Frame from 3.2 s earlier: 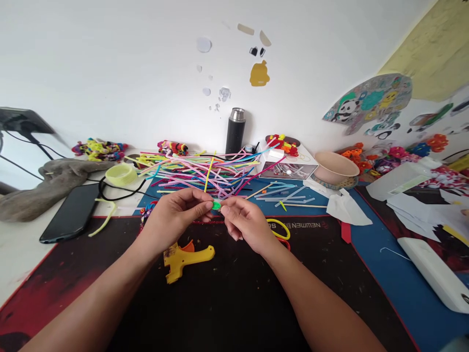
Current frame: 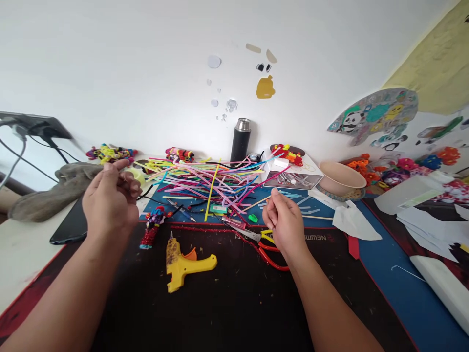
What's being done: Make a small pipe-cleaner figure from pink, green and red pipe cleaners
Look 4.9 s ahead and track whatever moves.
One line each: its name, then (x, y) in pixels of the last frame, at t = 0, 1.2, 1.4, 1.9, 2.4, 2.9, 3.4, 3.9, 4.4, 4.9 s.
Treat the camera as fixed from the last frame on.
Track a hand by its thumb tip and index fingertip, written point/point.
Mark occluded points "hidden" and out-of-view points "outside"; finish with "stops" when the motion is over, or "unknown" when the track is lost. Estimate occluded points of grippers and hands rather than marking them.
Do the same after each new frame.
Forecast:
lavender pipe cleaner: hidden hidden hidden hidden (244, 184) (239, 153) (271, 202) (254, 219) (257, 223) (281, 145)
left hand: (114, 160)/(126, 161) (212, 181)/(204, 182) (216, 188)/(205, 190) (221, 195)/(229, 192) (229, 192)/(227, 195) (217, 151)/(212, 155) (237, 200)/(232, 202) (230, 226)/(232, 228) (223, 197)/(219, 199) (245, 142)/(243, 142)
right hand: (271, 185)/(270, 210) (269, 188)/(265, 209) (268, 188)/(264, 209) (268, 188)/(264, 210) (267, 189)/(261, 211) (260, 192)/(255, 213) (257, 193)/(238, 203) (243, 202)/(233, 213) (232, 215)/(227, 232) (206, 262)/(214, 263)

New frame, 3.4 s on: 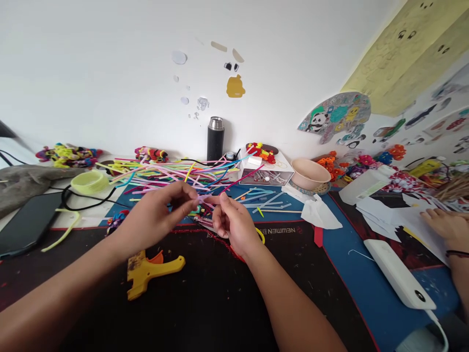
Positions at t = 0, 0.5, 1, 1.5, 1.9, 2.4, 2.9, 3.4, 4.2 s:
lavender pipe cleaner: (204, 198) (198, 217) (198, 220) (221, 142) (265, 188) (263, 201) stops
crimson red pipe cleaner: (242, 179) (242, 179) (242, 179) (242, 179) (237, 182) (234, 185) (207, 103) (194, 169) hidden
left hand: (198, 199)/(195, 202) (194, 226)/(198, 228) (185, 197)/(183, 198) (207, 140)/(203, 141) (250, 194)/(254, 196) (230, 192)/(226, 189) (212, 135)/(210, 140) (187, 169)/(188, 166) (192, 175)/(192, 178)
right hand: (219, 191)/(205, 202) (207, 201)/(199, 212) (194, 214)/(192, 232) (163, 264)/(177, 265) (171, 262)/(177, 265) (174, 243)/(175, 248) (201, 208)/(196, 216) (227, 190)/(219, 200) (228, 190)/(221, 199)

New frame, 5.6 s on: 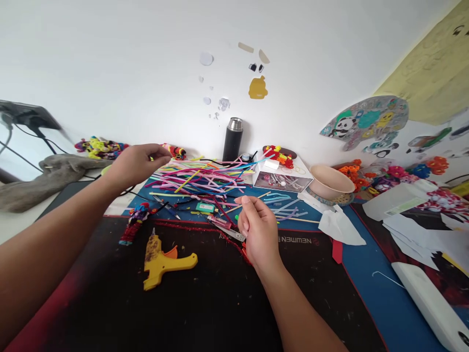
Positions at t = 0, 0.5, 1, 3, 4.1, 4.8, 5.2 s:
pink pipe cleaner: hidden hidden hidden hidden (222, 214) (224, 207) (208, 211)
left hand: (174, 160)/(171, 162) (192, 187)/(199, 180) (192, 185)/(194, 178) unknown
right hand: (242, 193)/(235, 202) (242, 195)/(233, 202) (241, 195)/(233, 204) (229, 200)/(222, 209) (219, 208)/(217, 221) (230, 200)/(221, 202) (232, 199)/(223, 202)

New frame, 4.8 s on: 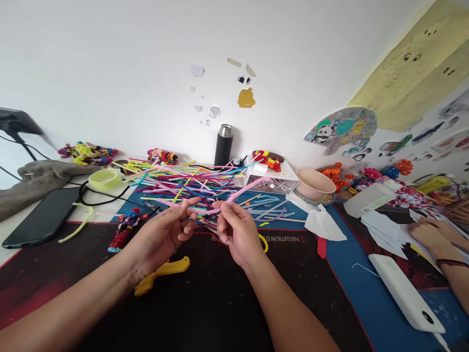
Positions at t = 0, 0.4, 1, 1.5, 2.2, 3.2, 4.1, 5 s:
pink pipe cleaner: (215, 209) (200, 214) (160, 182) (204, 210) (185, 201) (192, 233) (196, 233) (179, 237)
left hand: (196, 207)/(201, 206) (194, 208)/(199, 217) (152, 173)/(152, 180) (192, 204)/(196, 208) (161, 190)/(165, 191) (187, 213)/(178, 220) (200, 228)/(196, 231) (195, 223)/(191, 224)
right hand: (221, 202)/(213, 205) (223, 201)/(214, 205) (234, 195)/(226, 206) (220, 201)/(215, 211) (219, 203)/(211, 209) (208, 210)/(200, 228) (202, 214)/(197, 232) (194, 221)/(195, 235)

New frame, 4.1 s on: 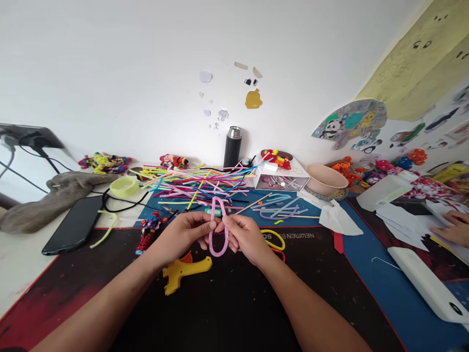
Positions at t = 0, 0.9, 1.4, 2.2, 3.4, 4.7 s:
pink pipe cleaner: (218, 233) (203, 237) (208, 252) (217, 252) (218, 257) (210, 224)
left hand: (223, 228)/(217, 231) (218, 223)/(212, 225) (224, 232)/(219, 243) (230, 234)/(224, 242) (230, 235)/(222, 254) (209, 210)/(201, 217)
right hand: (223, 215)/(217, 232) (216, 222)/(216, 235) (222, 219)/(217, 227) (224, 214)/(222, 219) (223, 217)/(220, 224) (225, 216)/(210, 225)

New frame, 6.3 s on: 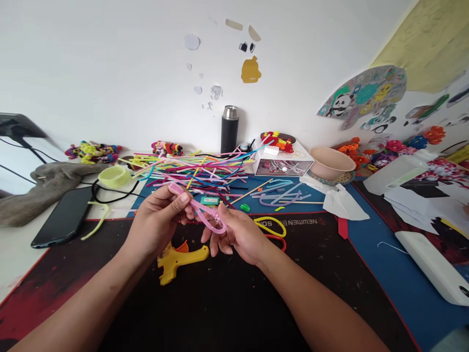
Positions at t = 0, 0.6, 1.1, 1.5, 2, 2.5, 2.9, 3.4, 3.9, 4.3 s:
pink pipe cleaner: (199, 208) (197, 205) (188, 200) (187, 200) (186, 199) (185, 199) (185, 199) (192, 194) (203, 192) (202, 190)
left hand: (197, 195)/(189, 202) (193, 195)/(188, 201) (179, 188)/(175, 193) (180, 188)/(175, 193) (180, 188)/(175, 193) (180, 187)/(175, 192) (181, 188)/(176, 192) (185, 186)/(180, 191) (190, 185)/(185, 186) (192, 188)/(188, 191)
right hand: (217, 203)/(199, 222) (214, 208)/(204, 223) (215, 203)/(198, 231) (214, 207)/(204, 231) (215, 209)/(208, 230) (215, 214)/(209, 231) (212, 218)/(212, 233) (219, 200)/(214, 217) (204, 204)/(203, 205) (194, 189)/(193, 194)

